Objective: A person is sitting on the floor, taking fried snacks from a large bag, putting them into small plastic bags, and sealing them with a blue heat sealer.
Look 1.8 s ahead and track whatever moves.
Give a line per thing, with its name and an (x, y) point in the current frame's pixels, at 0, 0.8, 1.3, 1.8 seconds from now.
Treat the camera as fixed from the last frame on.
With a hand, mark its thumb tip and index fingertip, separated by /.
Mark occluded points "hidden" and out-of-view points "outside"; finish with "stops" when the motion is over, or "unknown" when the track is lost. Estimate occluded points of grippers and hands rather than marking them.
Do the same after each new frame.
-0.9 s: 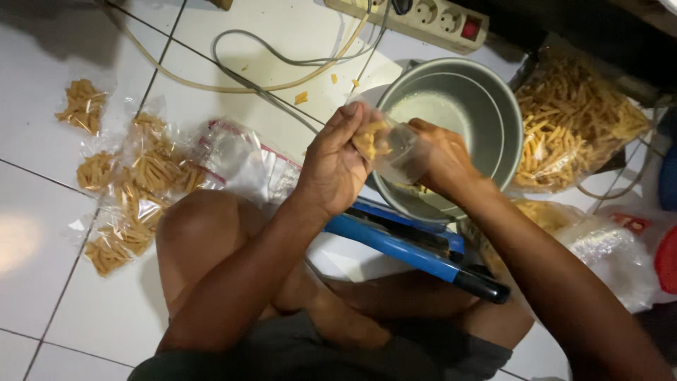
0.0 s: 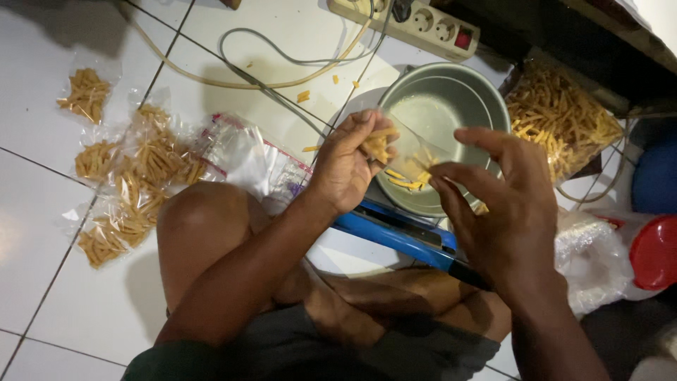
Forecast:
right hand: (435, 173)/(438, 172) (432, 154)/(436, 150) (445, 175)/(453, 176) (449, 174)/(445, 152)

